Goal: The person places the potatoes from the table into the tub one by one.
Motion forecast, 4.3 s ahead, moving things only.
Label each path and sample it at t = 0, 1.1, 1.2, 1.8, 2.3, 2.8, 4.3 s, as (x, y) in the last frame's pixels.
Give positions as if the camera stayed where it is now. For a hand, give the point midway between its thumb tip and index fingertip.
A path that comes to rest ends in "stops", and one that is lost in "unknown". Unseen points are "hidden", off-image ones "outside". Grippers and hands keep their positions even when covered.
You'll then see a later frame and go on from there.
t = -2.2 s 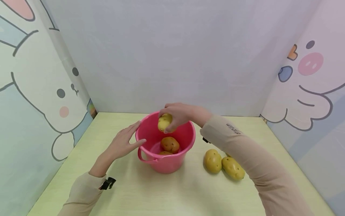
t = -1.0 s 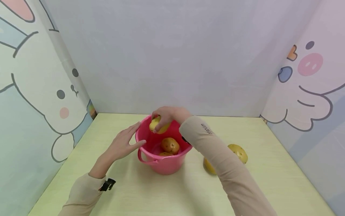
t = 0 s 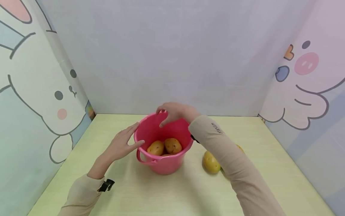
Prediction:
right hand: (158, 121) (181, 118) (184, 118) (198, 124) (205, 137) (208, 152) (209, 169)

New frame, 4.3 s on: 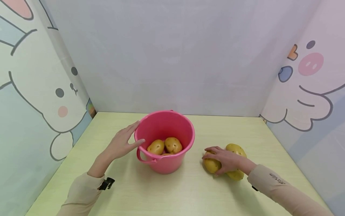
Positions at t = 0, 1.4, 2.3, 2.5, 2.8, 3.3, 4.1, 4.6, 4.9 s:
yellow potato: (212, 163) (213, 155) (218, 143) (218, 141) (219, 137) (216, 130) (205, 121) (195, 118) (188, 117)
right hand: (209, 169) (209, 157) (213, 147) (214, 144) (214, 140) (212, 134) (200, 125) (190, 122) (183, 121)

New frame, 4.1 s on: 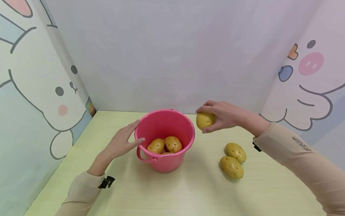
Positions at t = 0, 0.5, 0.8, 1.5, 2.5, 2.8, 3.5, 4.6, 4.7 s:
yellow potato: (205, 120) (195, 118) (188, 116) (173, 117) (162, 119) (160, 120) (163, 136) stops
right hand: (201, 124) (190, 121) (184, 120) (169, 120) (154, 122) (152, 122) (156, 121) (178, 116) (181, 115)

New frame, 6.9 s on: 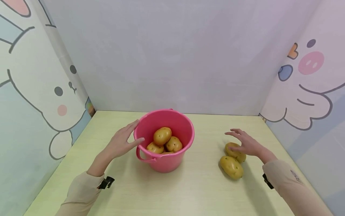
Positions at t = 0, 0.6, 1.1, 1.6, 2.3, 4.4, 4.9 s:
long yellow potato: (235, 152) (235, 152) (234, 152) (235, 152) (237, 148) (235, 145) (232, 145)
right hand: (229, 142) (232, 149) (232, 152) (232, 152) (235, 149) (233, 147) (230, 147)

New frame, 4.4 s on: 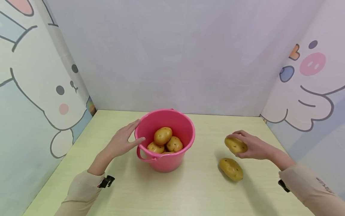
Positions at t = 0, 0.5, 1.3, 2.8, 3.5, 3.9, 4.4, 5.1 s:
long yellow potato: (236, 145) (233, 144) (227, 140) (209, 118) (190, 118) (179, 117) (173, 118) (165, 119)
right hand: (234, 148) (231, 147) (225, 145) (205, 121) (186, 122) (175, 121) (167, 121) (158, 122)

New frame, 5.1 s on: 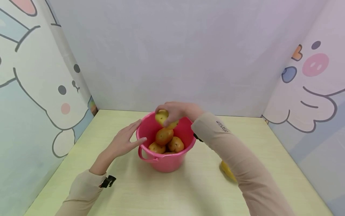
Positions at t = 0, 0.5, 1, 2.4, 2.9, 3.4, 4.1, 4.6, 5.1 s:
long yellow potato: (167, 119) (162, 121) (160, 130) (156, 147) stops
right hand: (159, 122) (153, 123) (152, 124) (185, 118) (194, 123) (204, 130) (214, 143) (219, 151) (222, 160)

